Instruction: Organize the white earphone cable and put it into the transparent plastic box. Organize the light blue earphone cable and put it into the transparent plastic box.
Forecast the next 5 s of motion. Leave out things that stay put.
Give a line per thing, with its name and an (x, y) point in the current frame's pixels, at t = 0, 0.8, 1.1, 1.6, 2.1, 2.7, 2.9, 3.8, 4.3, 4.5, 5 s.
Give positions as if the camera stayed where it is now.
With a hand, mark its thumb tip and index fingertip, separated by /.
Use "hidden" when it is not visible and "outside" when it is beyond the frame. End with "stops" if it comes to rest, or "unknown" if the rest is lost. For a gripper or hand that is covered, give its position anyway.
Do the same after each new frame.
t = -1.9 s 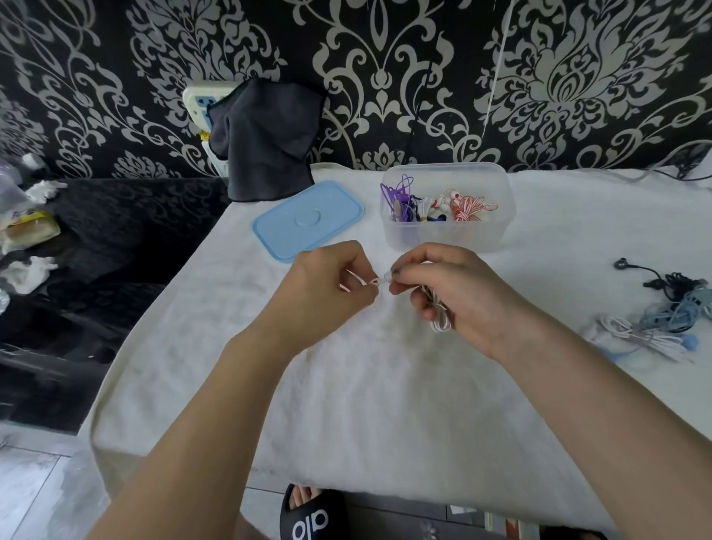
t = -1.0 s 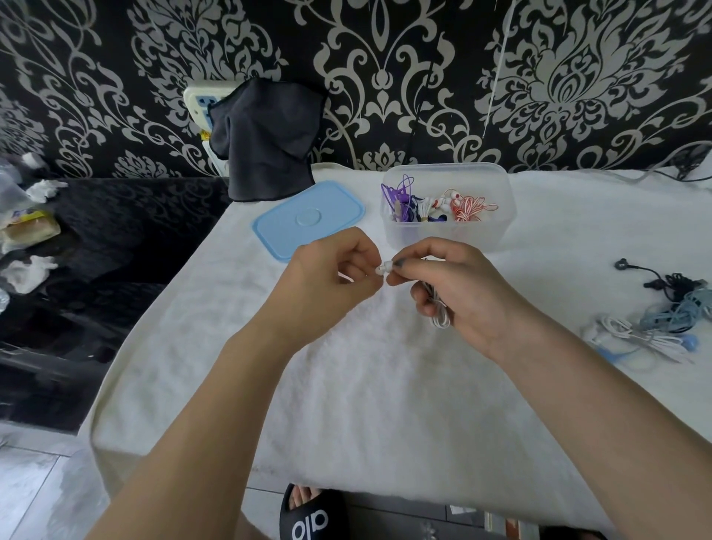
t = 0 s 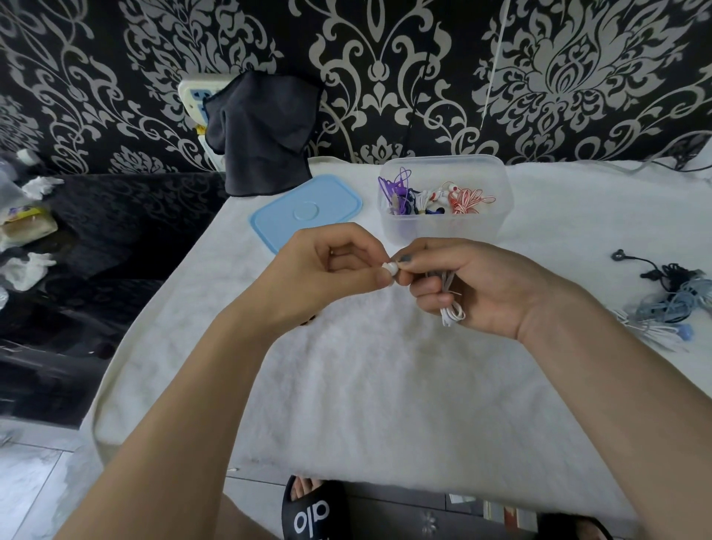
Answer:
white coiled earphones: (448, 301) (439, 294) (436, 292) (432, 283) (451, 184) (423, 200) stops
light blue earphones: (669, 306) (669, 306) (669, 306) (669, 306) hidden hidden hidden (625, 368) (555, 344) (525, 324) (477, 282)
white earphones with grey strap: (647, 331) (647, 331) (647, 331) (647, 331) hidden hidden hidden (574, 351) (516, 363) stops
left hand: (388, 279)/(380, 269) (385, 250)/(376, 248) (390, 251)/(380, 238) (383, 229)/(389, 233) (391, 170)/(400, 162) (407, 203)/(401, 218) (412, 195)/(408, 186) (521, 337)/(511, 282) (487, 322)/(484, 328) (462, 289)/(465, 308) (437, 238)/(466, 270)
right hand: (398, 270)/(399, 268) (394, 248)/(387, 246) (394, 244)/(386, 242) (397, 241)/(393, 232) (443, 146)/(436, 142) (430, 180)/(421, 177) (473, 167)/(449, 147) (567, 306)/(554, 312) (524, 283)/(505, 277) (506, 273)/(489, 260) (486, 218)/(460, 212)

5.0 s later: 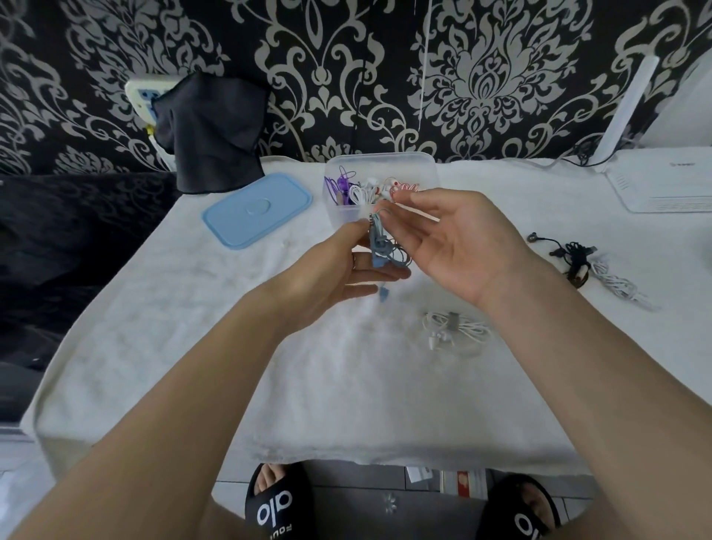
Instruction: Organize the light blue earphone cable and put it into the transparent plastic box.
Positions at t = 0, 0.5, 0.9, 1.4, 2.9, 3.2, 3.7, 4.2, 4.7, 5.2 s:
light blue earphones: (384, 245) (342, 282) (321, 289) (341, 315) (369, 306) (368, 305) (375, 300) (331, 280) (381, 303) (374, 301)
left hand: (368, 221)/(396, 248) (331, 260)/(331, 279) (320, 257)/(321, 272) (313, 259)/(315, 273) (240, 250)/(259, 250) (266, 267)/(279, 252) (293, 259)/(296, 254) (293, 272)/(297, 258) (294, 256)/(298, 253) (292, 278)/(288, 273)
right hand: (405, 199)/(387, 197) (383, 250)/(370, 244) (349, 293)/(322, 236) (337, 292)/(328, 274) (337, 274)/(327, 273) (340, 272)/(326, 263) (353, 278)/(331, 263) (339, 305)/(343, 293) (347, 268)/(340, 272) (344, 267)/(334, 270)

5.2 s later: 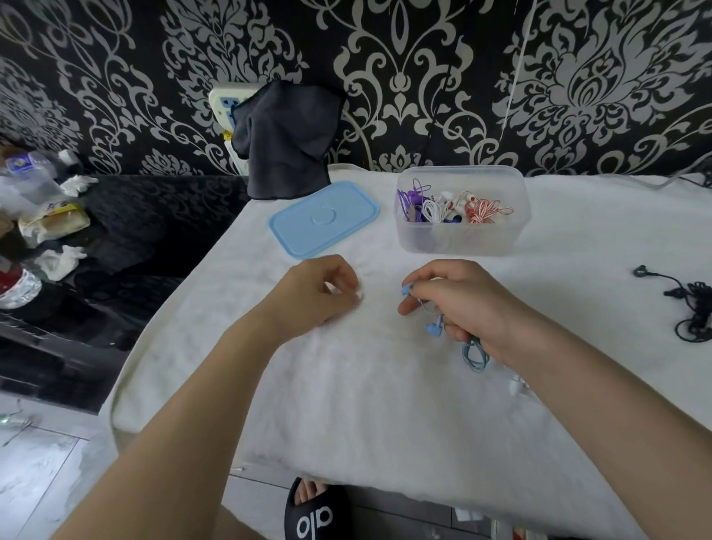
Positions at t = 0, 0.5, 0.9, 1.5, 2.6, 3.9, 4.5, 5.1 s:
light blue earphones: (473, 350) (469, 352) (454, 350) (447, 342) (439, 352) (438, 353) (458, 347) (485, 349)
translucent silicone ear tip: (359, 294) (357, 304) (357, 304) (357, 304) (357, 304) (357, 304) (377, 304) (396, 304)
white silicone ear tip: hidden (355, 263) (357, 264) (360, 266) hidden (327, 275) stops
left hand: (356, 295)/(353, 290) (293, 252)/(319, 244) (344, 261)/(353, 260) (356, 270)/(359, 282) (305, 264)/(324, 270) (307, 315)/(298, 323) (373, 306)/(372, 315) (386, 290)/(392, 296)
right hand: (415, 291)/(404, 292) (413, 290)/(402, 293) (398, 285)/(387, 288) (396, 274)/(387, 276) (383, 291)/(376, 295) (379, 292)/(374, 297) (402, 280)/(394, 286) (422, 283)/(413, 288)

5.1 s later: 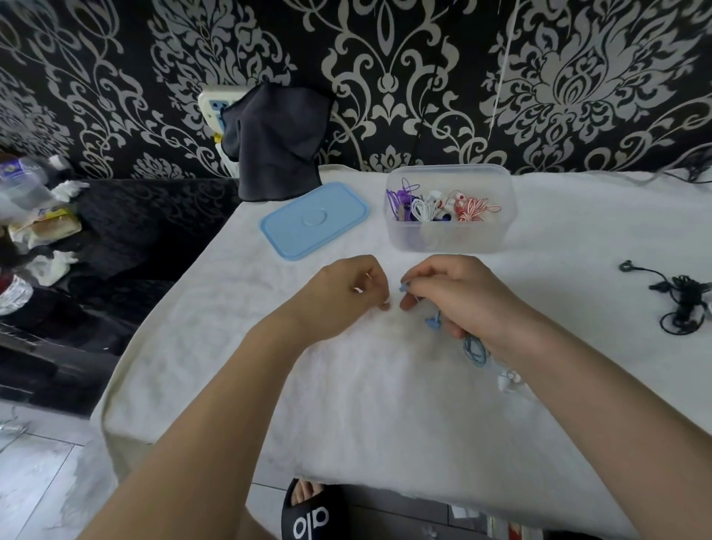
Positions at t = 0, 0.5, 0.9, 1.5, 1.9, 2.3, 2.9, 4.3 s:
light blue earphones: (473, 346) (467, 341) (502, 346) (496, 349) (484, 339) (469, 340) (466, 338) (468, 333)
translucent silicone ear tip: (387, 303) (393, 286) (396, 289) (399, 294) (401, 298) (394, 282) (392, 276) (398, 265)
left hand: (376, 289)/(381, 295) (381, 278)/(389, 285) (406, 312)/(410, 300) (410, 339)/(418, 331) (403, 303)/(399, 296) (391, 288)/(390, 281) (377, 289)/(387, 278) (393, 273)/(396, 264)
right hand: (410, 281)/(402, 287) (408, 271)/(402, 274) (442, 282)/(438, 285) (431, 286)/(423, 291) (426, 271)/(420, 275) (411, 272)/(398, 269) (409, 267)/(401, 267) (411, 265)/(399, 265)

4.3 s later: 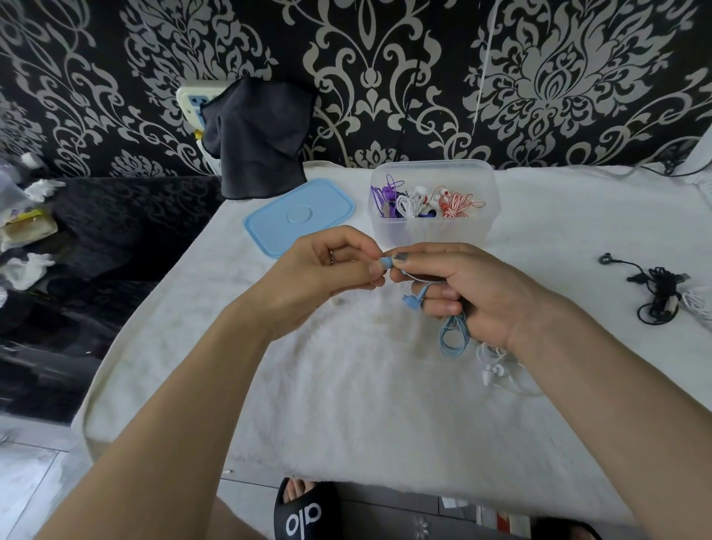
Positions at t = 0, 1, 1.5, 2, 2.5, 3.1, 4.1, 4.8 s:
light blue earphones: (452, 330) (447, 333) (439, 331) (438, 332) (435, 330) (442, 331) (435, 337) (434, 340)
translucent silicone ear tip: (383, 263) (383, 261) (385, 254) (382, 253) (381, 251) (395, 243) hidden (379, 250)
left hand: (377, 271)/(380, 262) (378, 268)/(374, 254) (378, 257)/(372, 253) (376, 258)/(377, 253) (379, 252)/(374, 249) (387, 251)/(383, 246) (384, 251)/(377, 254) (389, 255)/(377, 249)
right hand: (396, 263)/(383, 262) (393, 263)/(395, 266) (393, 258)/(388, 261) (392, 256)/(390, 260) (391, 253)/(390, 259) (400, 249)/(394, 253) (396, 251)/(395, 258) (392, 247)/(385, 257)

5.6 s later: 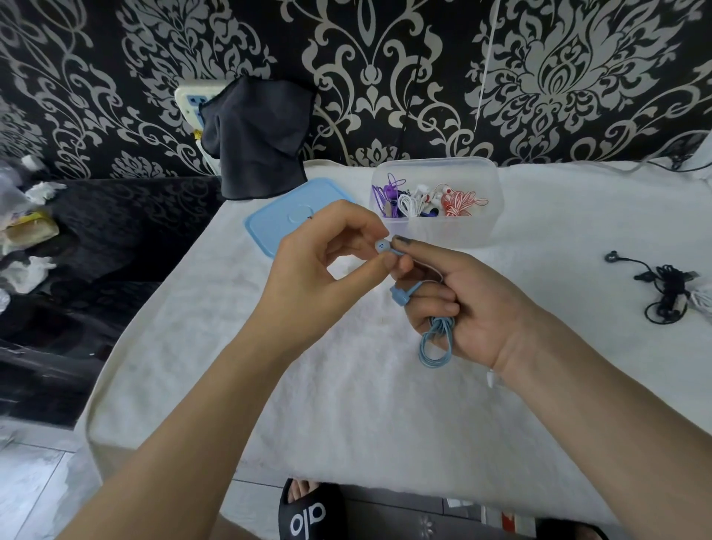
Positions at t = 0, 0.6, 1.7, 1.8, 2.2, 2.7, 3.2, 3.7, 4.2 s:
light blue earphones: (436, 338) (435, 336) (430, 327) (426, 326) (428, 331) (441, 326) (439, 330) (431, 326) (434, 324)
translucent silicone ear tip: (383, 245) (384, 247) (397, 253) (404, 261) (391, 314) (397, 312) (399, 312) (400, 309) (403, 304)
left hand: (395, 255)/(386, 241) (394, 256)/(389, 248) (397, 285)/(398, 293) (390, 280)/(388, 286) (388, 274)/(378, 270) (375, 327)/(381, 313) (377, 293)/(376, 289) (368, 286)/(374, 277) (378, 272)/(382, 267)
right hand: (392, 245)/(385, 254) (389, 247)/(378, 250) (408, 258)/(394, 242) (412, 263)/(396, 249) (393, 258)/(386, 275) (405, 257)/(395, 270) (400, 270)/(390, 273) (394, 270)/(384, 270) (392, 268)/(385, 270)

